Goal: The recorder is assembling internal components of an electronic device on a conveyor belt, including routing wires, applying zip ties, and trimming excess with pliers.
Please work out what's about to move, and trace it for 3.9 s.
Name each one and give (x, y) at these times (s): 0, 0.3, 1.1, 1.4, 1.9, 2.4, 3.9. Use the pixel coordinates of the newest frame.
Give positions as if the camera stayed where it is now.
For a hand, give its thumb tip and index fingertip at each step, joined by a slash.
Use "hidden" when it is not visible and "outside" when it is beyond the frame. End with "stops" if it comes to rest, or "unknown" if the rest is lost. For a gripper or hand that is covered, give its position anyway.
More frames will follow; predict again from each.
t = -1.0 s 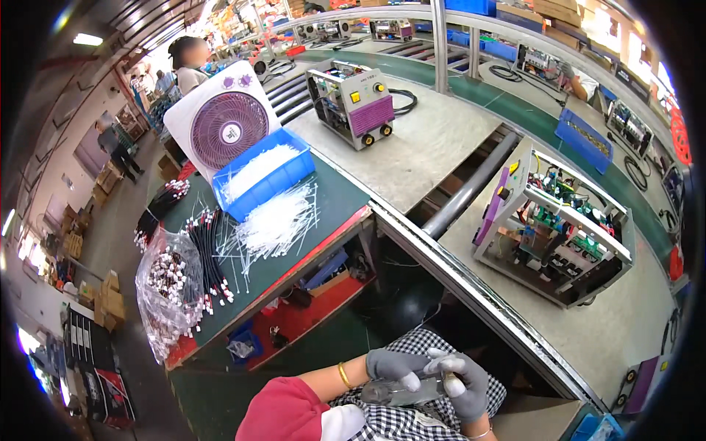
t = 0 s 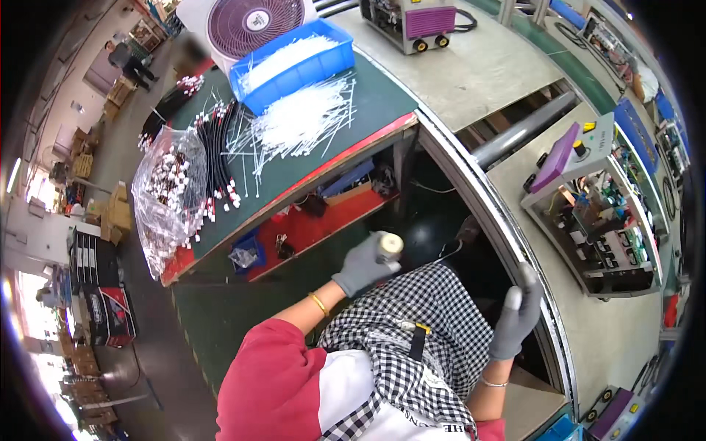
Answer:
small clear bottle with a cream cap: (388, 247) (296, 241) hidden hidden hidden hidden (297, 225)
left hand: (401, 267)/(390, 240) (306, 242)/(294, 237) (265, 230)/(269, 229) (272, 237)/(269, 234) (342, 168)/(326, 159) (337, 161)/(322, 155) (456, 279)/(460, 266)
right hand: (512, 290)/(521, 269) (539, 272)/(541, 259) (534, 271)/(535, 260) (528, 271)/(529, 261) (534, 266)/(535, 258) (532, 265)/(535, 258) (525, 262)/(530, 255)

